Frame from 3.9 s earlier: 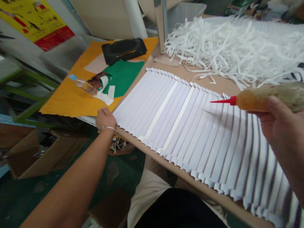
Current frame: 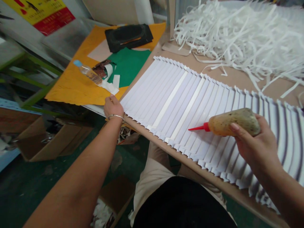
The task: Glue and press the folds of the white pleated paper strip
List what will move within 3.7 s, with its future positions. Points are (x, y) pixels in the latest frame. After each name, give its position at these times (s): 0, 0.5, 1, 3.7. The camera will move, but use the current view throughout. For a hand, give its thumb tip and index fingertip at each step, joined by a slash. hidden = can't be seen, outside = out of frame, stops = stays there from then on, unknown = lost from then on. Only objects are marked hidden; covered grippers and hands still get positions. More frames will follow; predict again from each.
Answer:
glue squeeze bottle with red nozzle: hidden (237, 135) hidden (235, 71)

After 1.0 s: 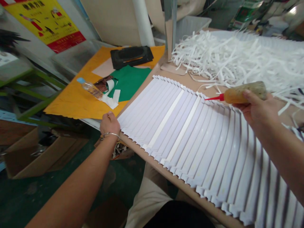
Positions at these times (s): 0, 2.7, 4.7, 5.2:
glue squeeze bottle with red nozzle: hidden (229, 92) (236, 99) (223, 90)

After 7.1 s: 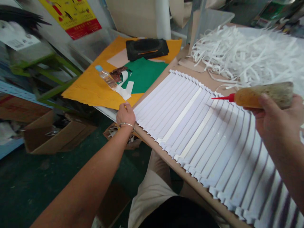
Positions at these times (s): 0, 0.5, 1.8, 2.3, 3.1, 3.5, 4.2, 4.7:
glue squeeze bottle with red nozzle: (259, 96) (243, 88) (215, 140) (253, 109) (235, 87) (229, 99) (208, 130) (227, 119)
right hand: (259, 100)/(282, 92) (243, 88)/(257, 85) (213, 148)/(226, 131) (239, 116)/(279, 99) (234, 86)/(246, 83) (228, 99)/(239, 94) (206, 137)/(216, 124) (218, 126)/(245, 102)

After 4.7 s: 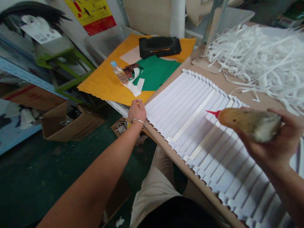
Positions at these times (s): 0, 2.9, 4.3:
glue squeeze bottle with red nozzle: (247, 124) (250, 83) (211, 119)
right hand: (235, 130)/(271, 106) (250, 82)/(261, 78) (212, 120)/(222, 112)

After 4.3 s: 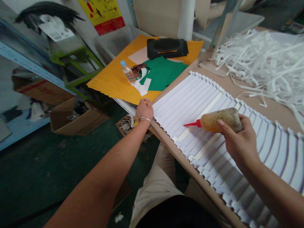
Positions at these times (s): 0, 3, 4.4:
glue squeeze bottle with red nozzle: (218, 121) (250, 88) (216, 105)
right hand: (219, 122)/(229, 115) (239, 98)/(268, 84) (216, 102)/(225, 99)

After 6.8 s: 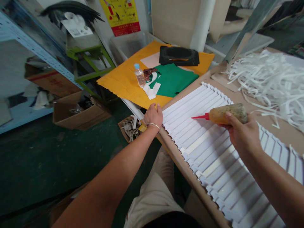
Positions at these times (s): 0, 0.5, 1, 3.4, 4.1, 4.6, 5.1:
glue squeeze bottle with red nozzle: (225, 115) (208, 125) (260, 97) (278, 106) (249, 84) (246, 91) (242, 87)
left hand: (158, 105)/(156, 106) (158, 105)/(156, 106) (157, 105)/(156, 105) (158, 105)/(156, 106) (158, 108)/(158, 108) (175, 101)/(172, 105) (176, 100)/(171, 105)
right hand: (226, 113)/(235, 110) (207, 128)/(219, 119) (255, 97)/(281, 91) (279, 107)/(289, 100) (251, 85)/(253, 79) (248, 88)/(249, 88) (244, 84)/(252, 84)

